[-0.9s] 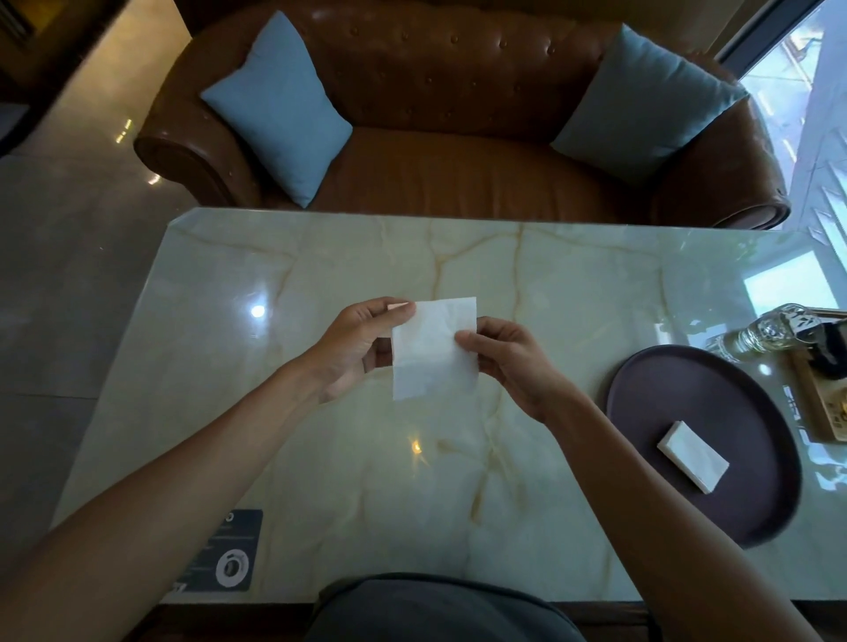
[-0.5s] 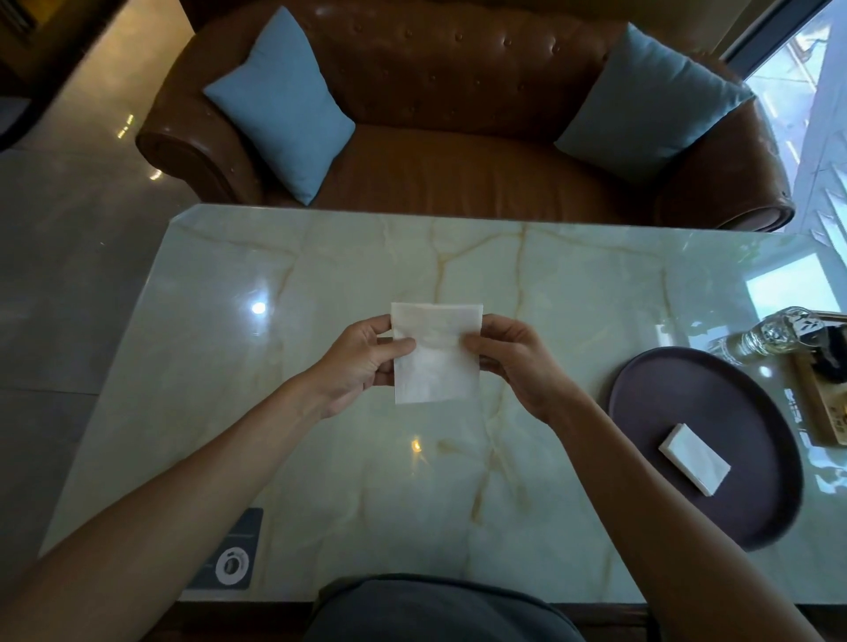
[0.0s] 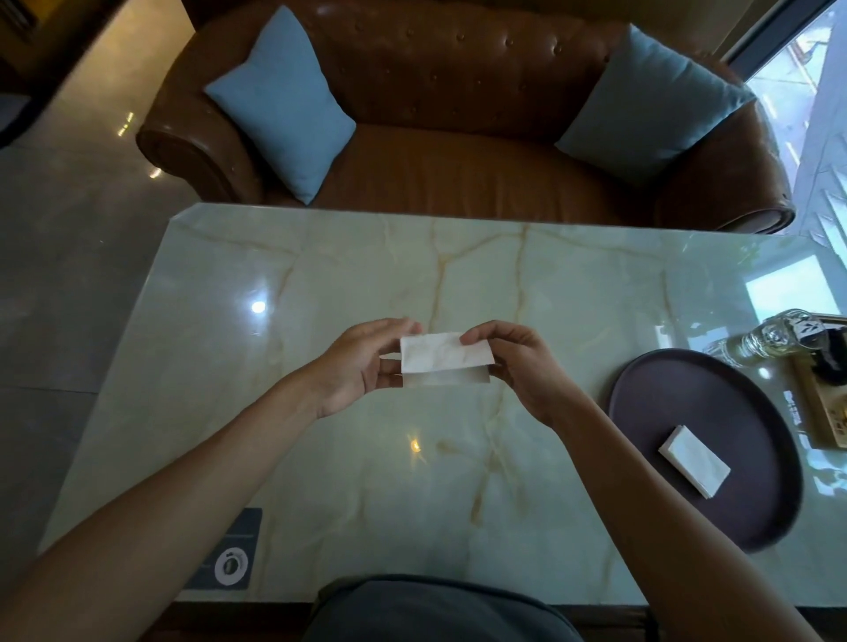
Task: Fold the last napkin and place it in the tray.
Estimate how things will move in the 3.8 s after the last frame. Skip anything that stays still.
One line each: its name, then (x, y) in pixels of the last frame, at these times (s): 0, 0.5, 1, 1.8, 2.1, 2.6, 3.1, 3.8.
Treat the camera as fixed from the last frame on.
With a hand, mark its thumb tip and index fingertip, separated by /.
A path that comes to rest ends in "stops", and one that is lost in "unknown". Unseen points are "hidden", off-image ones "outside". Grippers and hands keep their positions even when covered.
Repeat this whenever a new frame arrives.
white paper napkin: (445, 357) (435, 357) (447, 353) (669, 431) (711, 459) (708, 460) (699, 462) (705, 459)
left hand: (413, 326)/(425, 335) (419, 347)/(424, 320) (430, 321)/(431, 328) (647, 414)/(644, 411) (688, 437)/(689, 437) (686, 442)/(676, 434) (665, 459)/(696, 434) (653, 463)/(662, 437)
right hand: (484, 349)/(465, 346) (451, 351)/(449, 349) (491, 336)/(490, 356) (687, 444)/(681, 447) (727, 479)/(718, 488) (728, 479)/(723, 481) (690, 494)/(720, 453) (726, 505)/(729, 498)

